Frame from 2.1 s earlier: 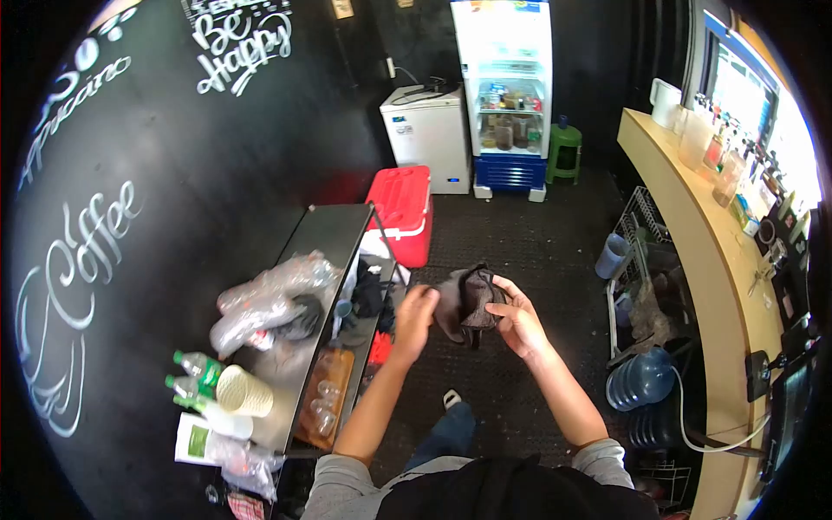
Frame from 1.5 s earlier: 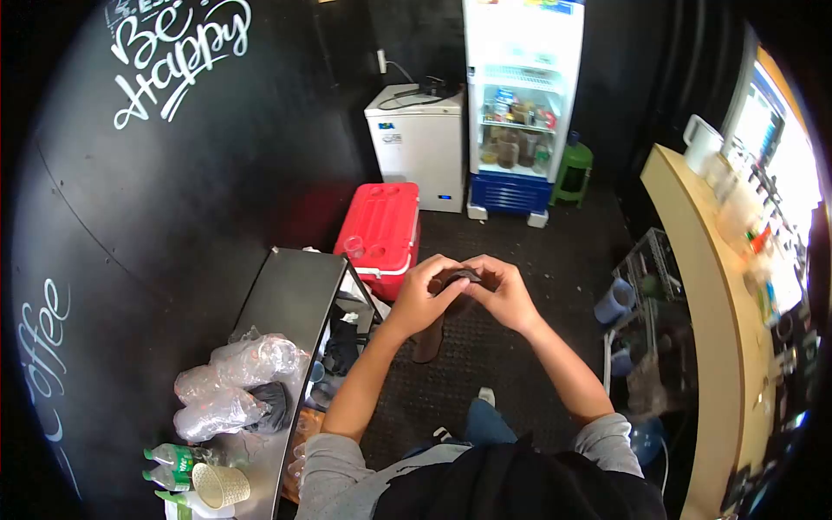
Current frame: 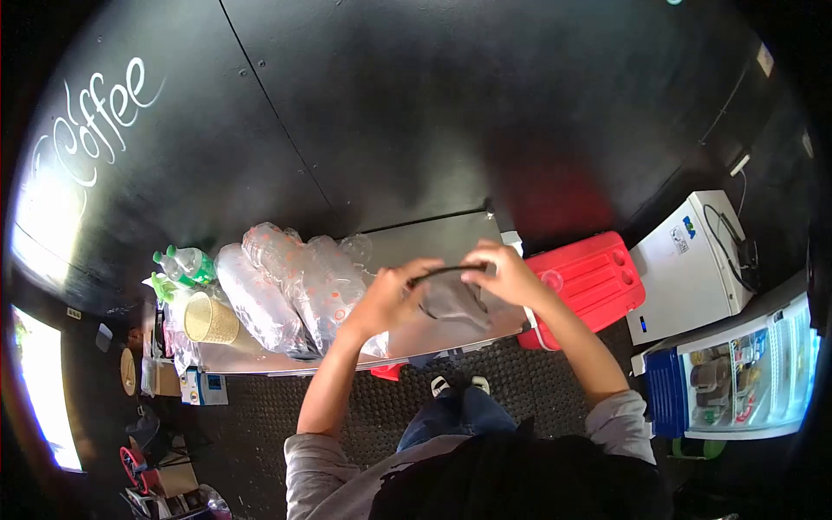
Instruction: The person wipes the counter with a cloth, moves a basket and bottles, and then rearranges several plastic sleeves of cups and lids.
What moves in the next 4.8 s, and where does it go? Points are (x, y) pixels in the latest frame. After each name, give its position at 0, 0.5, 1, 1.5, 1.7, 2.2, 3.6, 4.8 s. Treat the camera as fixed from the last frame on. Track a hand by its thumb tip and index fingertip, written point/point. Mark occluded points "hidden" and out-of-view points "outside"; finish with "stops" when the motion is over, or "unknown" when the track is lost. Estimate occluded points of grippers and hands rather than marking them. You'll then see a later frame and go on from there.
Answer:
gray cloth with black trim: (451, 296) (420, 245) (425, 260) (480, 245) (468, 270) (446, 284) (450, 312) (485, 252)
left hand: (426, 284)/(439, 258) (440, 288)/(441, 265) (437, 304)/(433, 288) (437, 301)/(434, 285) (430, 299)/(425, 283) (402, 319)/(394, 305) (390, 334)/(377, 315) (383, 312)/(370, 295)
right hand: (469, 276)/(464, 261) (477, 245)/(469, 238) (409, 269)/(399, 245) (463, 240)/(462, 218) (458, 277)/(451, 255) (432, 302)/(416, 285) (440, 336)/(441, 312) (470, 240)/(480, 217)

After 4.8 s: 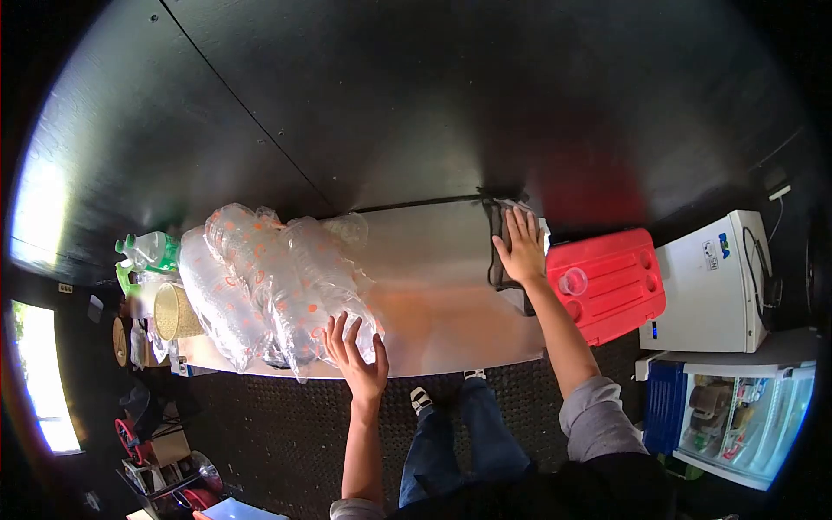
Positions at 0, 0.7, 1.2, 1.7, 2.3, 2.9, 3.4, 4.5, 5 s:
gray cloth with black trim: (512, 253) (420, 292) (527, 316) (437, 253) (500, 315) (520, 322) (479, 376) (231, 421) (218, 354)
left hand: (374, 335)/(358, 316) (360, 377)/(345, 361) (370, 376)/(350, 355) (370, 366)/(348, 345) (375, 374)/(356, 355) (361, 422)/(343, 409) (414, 465)/(398, 449) (183, 443)/(182, 431) (191, 392)/(190, 384)
right hand: (496, 235)/(511, 206) (395, 294)/(395, 263) (490, 328)/(509, 302) (413, 253)/(417, 222) (478, 305)/(505, 284) (503, 338)/(521, 318) (480, 394)/(481, 378) (201, 443)/(195, 424) (206, 380)/(205, 364)

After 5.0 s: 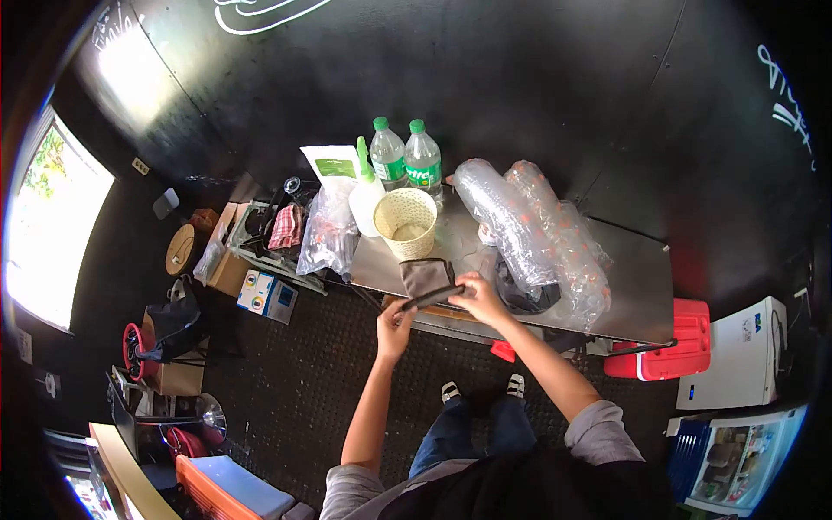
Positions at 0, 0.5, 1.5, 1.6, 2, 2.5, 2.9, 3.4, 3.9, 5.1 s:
long plastic sleeve of clear lids: (504, 224) (504, 224) (490, 227) (483, 220) (495, 241) (647, 276) (672, 291) (660, 287) (667, 288) (666, 290)
long plastic sleeve of clear lids: (555, 242) (555, 242) (555, 242) (555, 242) (555, 242) (555, 242) (555, 242) (555, 242) (555, 242) (545, 221)
left hand: (415, 305)/(413, 297) (422, 294)/(406, 271) (475, 217)/(472, 225) (472, 214)/(471, 219) (451, 186)/(488, 185) (650, 225)/(670, 227) (671, 249)/(674, 255) (677, 278)/(659, 263) (673, 323)/(656, 287) (539, 239)/(526, 237)
right hand: (449, 296)/(454, 280) (441, 284)/(445, 259) (489, 237)/(515, 206) (487, 236)/(512, 202) (528, 285)/(538, 226) (676, 308)/(672, 270) (691, 307)/(695, 280) (675, 292)/(672, 280) (689, 287)/(685, 285) (552, 247)/(570, 213)

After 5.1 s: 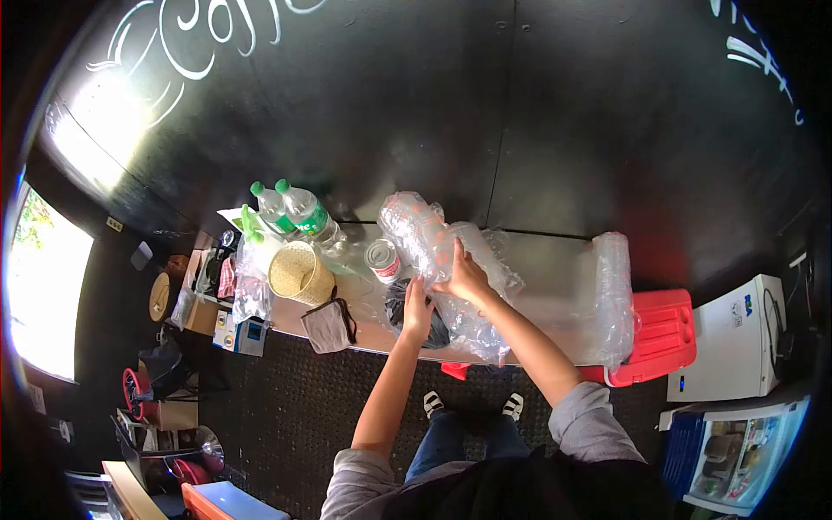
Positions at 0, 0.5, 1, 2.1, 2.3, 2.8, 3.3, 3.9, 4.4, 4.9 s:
long plastic sleeve of clear lids: (429, 253) (420, 249) (464, 255) (594, 297) (594, 298) (602, 295) (586, 294) (594, 297) (618, 294) (595, 297)
left hand: (416, 276)/(414, 272) (403, 253)/(421, 245) (434, 255)/(444, 240) (571, 277)/(571, 284) (565, 294)/(573, 305) (554, 308)/(569, 309) (540, 316)/(553, 313) (549, 296)/(542, 288) (571, 237)/(566, 235) (526, 321)/(539, 304)
right hand: (429, 285)/(458, 240) (435, 274)/(445, 230) (500, 269)/(481, 257) (589, 331)/(593, 311) (583, 334)/(590, 316) (590, 336)/(601, 315) (579, 314)/(578, 302) (582, 338)/(596, 318) (575, 353)/(584, 325) (635, 314)/(649, 299)

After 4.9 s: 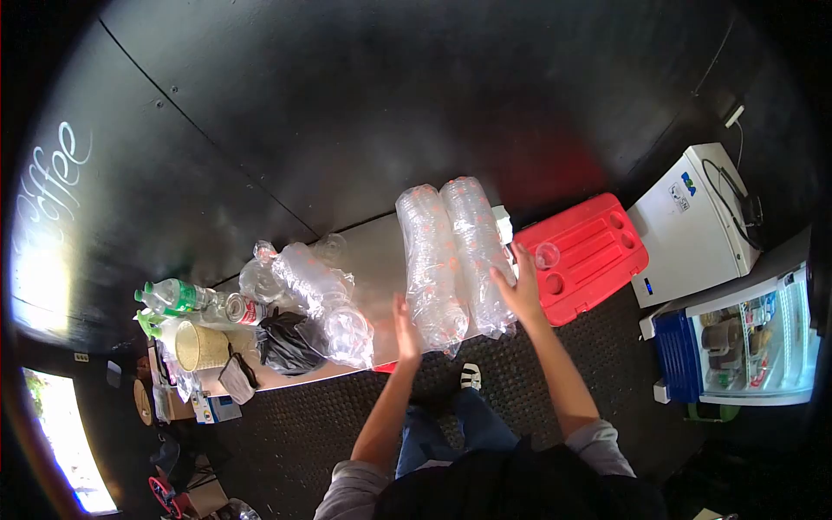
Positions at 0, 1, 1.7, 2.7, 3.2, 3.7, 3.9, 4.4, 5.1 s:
long plastic sleeve of clear lids: (480, 256) (479, 257) (484, 237) (484, 237) (484, 237) (484, 237) (484, 237) hidden hidden
long plastic sleeve of clear lids: (432, 269) (434, 269) (412, 265) stops
knotted plastic sleeve of clear cups: (322, 299) (322, 299) (325, 302) (399, 263) (461, 256) (458, 262) (452, 263) (446, 256) (453, 262)
clear plastic dome lid: (330, 250) (330, 250) (330, 250) (330, 250) (330, 250) (330, 250) (330, 250) (330, 255) (476, 285)
left hand: (398, 310)/(399, 289) (425, 273)/(403, 262) (310, 328)/(285, 325) (370, 302)/(374, 308) (453, 265)/(454, 267) (424, 281)/(417, 273) (371, 274)/(355, 263) (338, 268)/(336, 264) (413, 317)/(399, 301)
right hand: (491, 269)/(508, 243) (477, 277)/(495, 240) (344, 299)/(362, 271) (426, 276)/(411, 255) (491, 259)/(483, 245) (493, 262)/(495, 240) (476, 267)/(475, 246) (381, 303)/(374, 288) (458, 285)/(462, 270)

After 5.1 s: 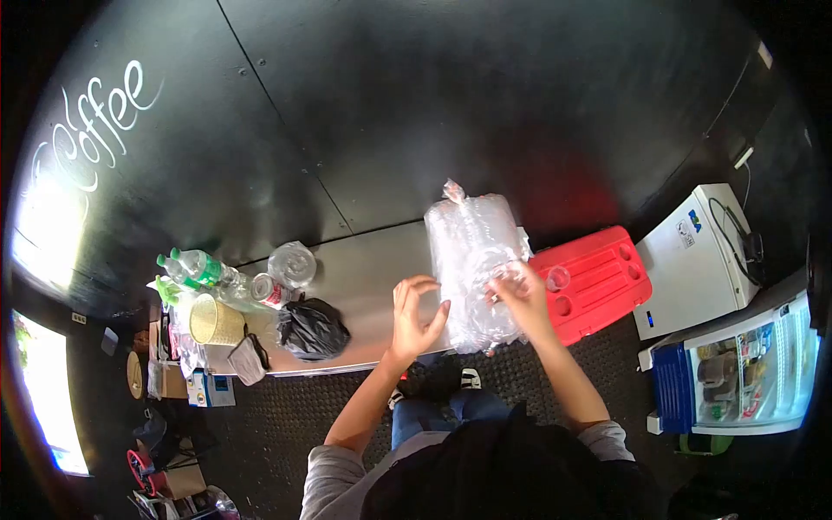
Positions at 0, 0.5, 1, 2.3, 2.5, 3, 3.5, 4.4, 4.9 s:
clear plastic dome lid: (507, 281) (548, 263) (392, 297) (379, 290) (372, 281) (340, 278) (345, 276) hidden hidden
short bagged stack of clear lids: (291, 265) (291, 265) (291, 265) (335, 265) (335, 269) (338, 267) (342, 280) stops
left hand: (450, 304)/(441, 286) (477, 303)/(478, 293) (384, 319)/(370, 295) (338, 252)/(327, 231) (337, 257)/(335, 250) (335, 256)/(334, 256) (340, 270)/(341, 270) (330, 269)/(319, 257) (333, 271)/(337, 270)
right hand: (492, 279)/(496, 267) (548, 270)/(550, 262) (405, 303)/(404, 295) (386, 291)/(388, 287) (379, 280)/(381, 277) (349, 272)/(349, 278) (353, 266)/(356, 270) (355, 283)/(374, 264) (347, 281)/(361, 270)

